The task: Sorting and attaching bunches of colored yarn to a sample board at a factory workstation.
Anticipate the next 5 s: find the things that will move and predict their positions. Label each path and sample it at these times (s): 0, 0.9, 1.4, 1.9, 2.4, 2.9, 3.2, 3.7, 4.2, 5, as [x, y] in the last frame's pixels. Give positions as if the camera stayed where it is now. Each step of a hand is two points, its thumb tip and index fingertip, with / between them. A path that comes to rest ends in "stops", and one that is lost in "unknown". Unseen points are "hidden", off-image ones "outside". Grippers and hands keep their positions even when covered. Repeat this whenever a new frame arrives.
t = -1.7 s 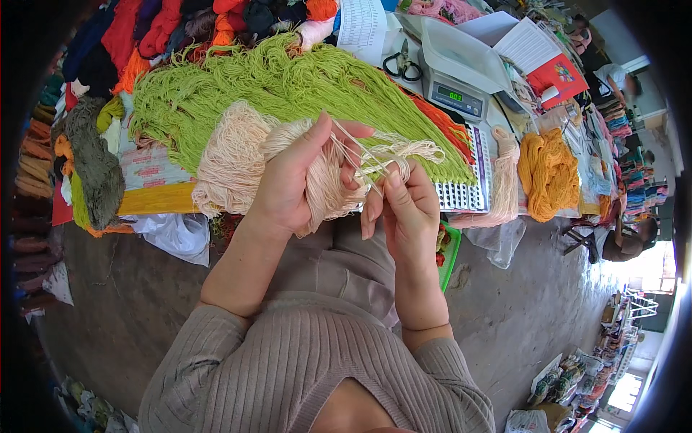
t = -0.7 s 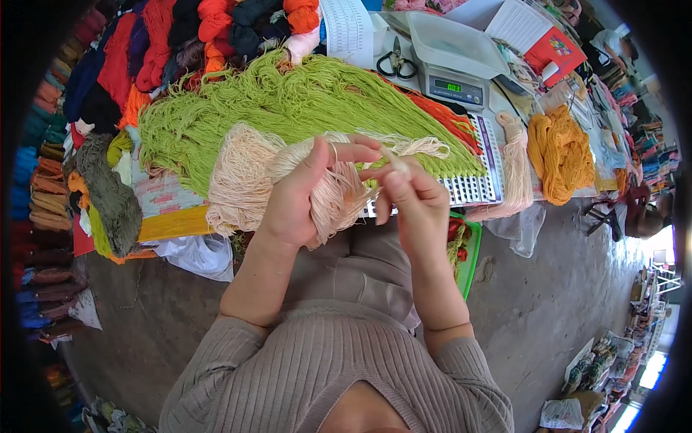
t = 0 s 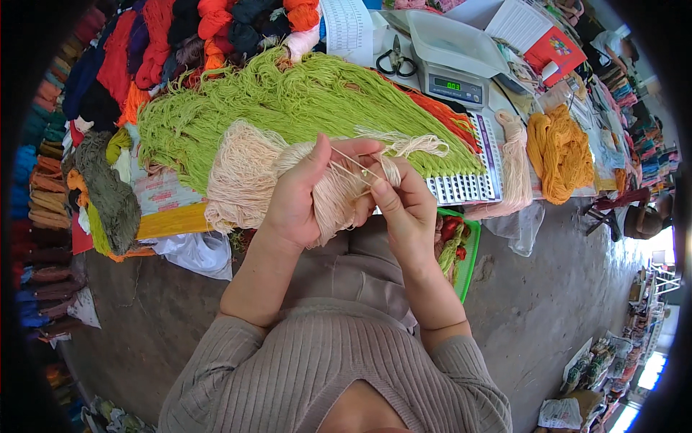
large pale peach yarn skein: [281, 182] [280, 177] [274, 181] [273, 176] [286, 178] [270, 179] [268, 182] [272, 180] [267, 179] [266, 179]
left hand: [323, 134]/[382, 148] [278, 139]/[353, 138] [292, 129]/[372, 122] [318, 147]/[372, 152] [312, 143]/[365, 149] [303, 132]/[357, 140] [302, 134]/[360, 141] [304, 135]/[357, 146] [296, 132]/[354, 138] [302, 132]/[362, 132]
right hand: [379, 180]/[371, 182] [446, 140]/[428, 144] [373, 238]/[362, 239] [379, 195]/[374, 186] [373, 201]/[377, 192] [403, 189]/[393, 195] [405, 189]/[395, 195] [409, 184]/[399, 189] [408, 185]/[398, 190] [395, 190]/[386, 200]

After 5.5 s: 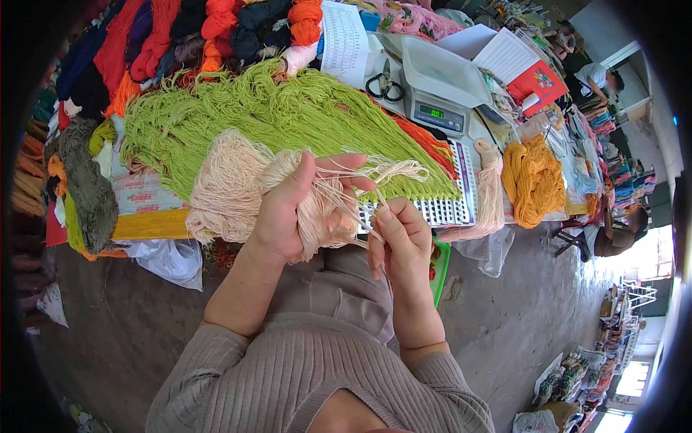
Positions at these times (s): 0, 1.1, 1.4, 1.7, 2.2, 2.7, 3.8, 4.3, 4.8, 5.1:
large pale peach yarn skein: [262, 193] [262, 189] [266, 189] [267, 190] [260, 188] [269, 194] [251, 197] [191, 132] [149, 257] [145, 291]
left hand: [300, 153]/[361, 157] [320, 162]/[375, 184] [327, 166]/[377, 177] [329, 165]/[379, 179] [310, 158]/[357, 186] [279, 160]/[358, 162] [237, 168]/[278, 175] [90, 45]/[88, 69] unknown
right hand: [387, 211]/[375, 218] [361, 204]/[353, 196] [345, 206]/[344, 203] [346, 206]/[345, 203] [353, 246]/[346, 261] [441, 163]/[428, 165] [276, 226]/[308, 142] [308, 222]/[335, 166] [310, 227]/[311, 198] [324, 226]/[320, 215]

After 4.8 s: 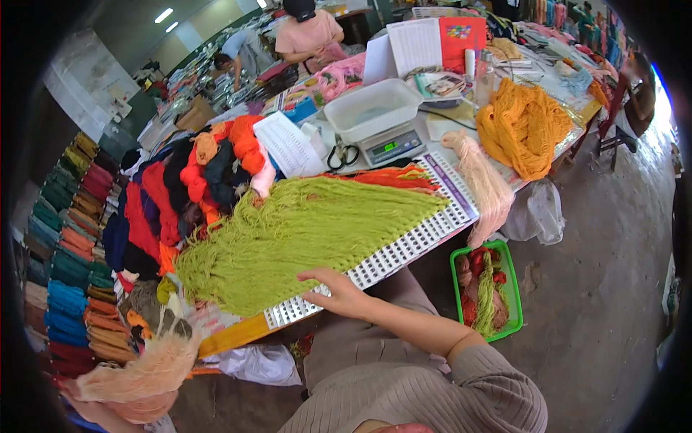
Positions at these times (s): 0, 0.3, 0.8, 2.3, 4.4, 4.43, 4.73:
large pale peach yarn skein: [224, 363] [234, 392] [264, 361] [231, 347] [248, 345] stops
right hand: [304, 300]/[299, 279] [320, 295]/[316, 288] [265, 304]/[272, 305] [291, 337]/[274, 327] [263, 340]/[263, 337] [264, 339]/[266, 337] [268, 328]/[270, 333]

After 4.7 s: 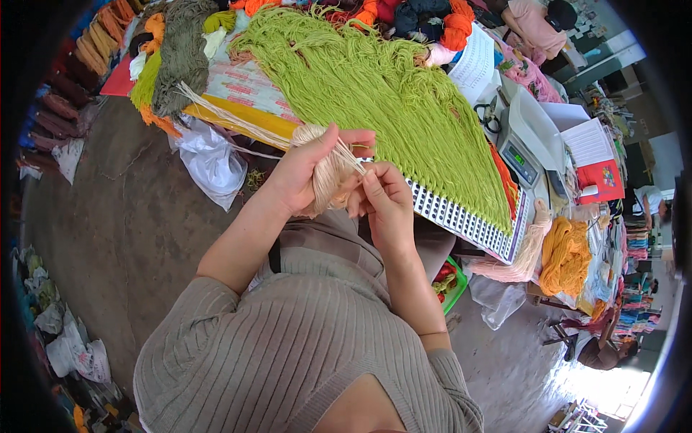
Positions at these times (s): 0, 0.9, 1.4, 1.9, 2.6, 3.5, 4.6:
left hand: [328, 123]/[367, 135] [314, 121]/[350, 132] [314, 123]/[350, 137] [321, 117]/[357, 133] [346, 142]/[375, 156] [309, 118]/[349, 132] [306, 116]/[348, 131]
right hand: [370, 173]/[361, 179] [380, 172]/[372, 184] [389, 172]/[378, 182] [366, 182]/[358, 191] [351, 173]/[348, 171] [389, 175]/[376, 186] [384, 174]/[371, 186]

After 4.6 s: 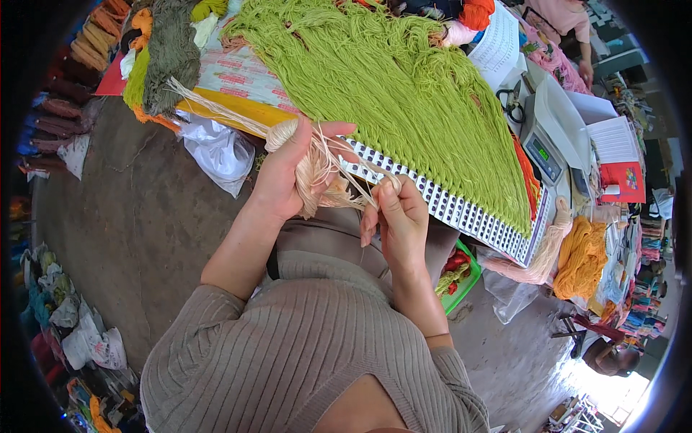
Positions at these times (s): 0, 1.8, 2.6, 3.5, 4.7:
large pale peach yarn skein: [309, 165] [215, 179] [285, 155] [286, 149] [291, 136]
thin bunch of pale peach yarn: hidden [410, 225] [329, 131] [324, 129] [316, 128]
white perforated sample board: [443, 204] [443, 204] [424, 191] stops
left hand: [296, 117]/[347, 130] [146, 149]/[152, 148] [306, 119]/[312, 131] [320, 125]/[315, 131] [314, 129]/[311, 136]
right hand: [390, 184]/[375, 195] [584, 285]/[575, 285] [331, 128]/[332, 132] [326, 132]/[327, 128] [324, 129]/[331, 122]

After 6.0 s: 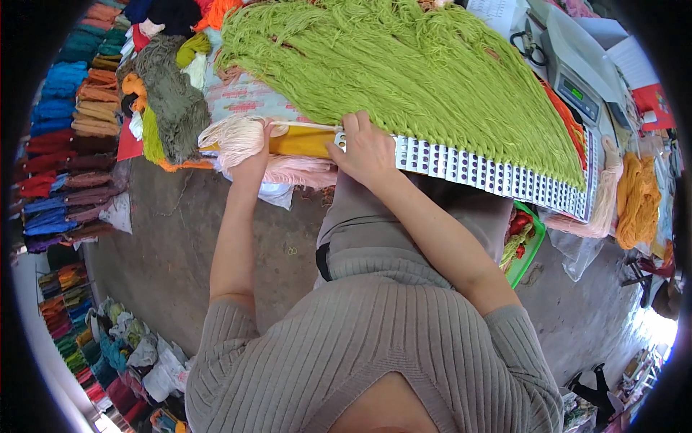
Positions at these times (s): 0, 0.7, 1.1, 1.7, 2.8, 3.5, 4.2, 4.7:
large pale peach yarn skein: [247, 146] [283, 134] [195, 134] [248, 153] [302, 162] [284, 181] [291, 182] [322, 163]
thin bunch of pale peach yarn: [283, 123] [310, 117] [255, 95] [252, 102] stops
left hand: [270, 126]/[266, 120] [308, 118]/[300, 115] [182, 65]/[175, 68] [197, 112]/[230, 92] [250, 118]/[285, 137] [191, 162]/[191, 179] [311, 125]/[329, 124] [348, 132]/[351, 134]
right hand: [335, 144]/[350, 126] [339, 140]/[351, 126] [335, 143]/[347, 129] [345, 132]/[352, 125] [376, 128]/[367, 134] [618, 198]/[605, 194] [370, 136]/[369, 132] [363, 132]/[367, 132]

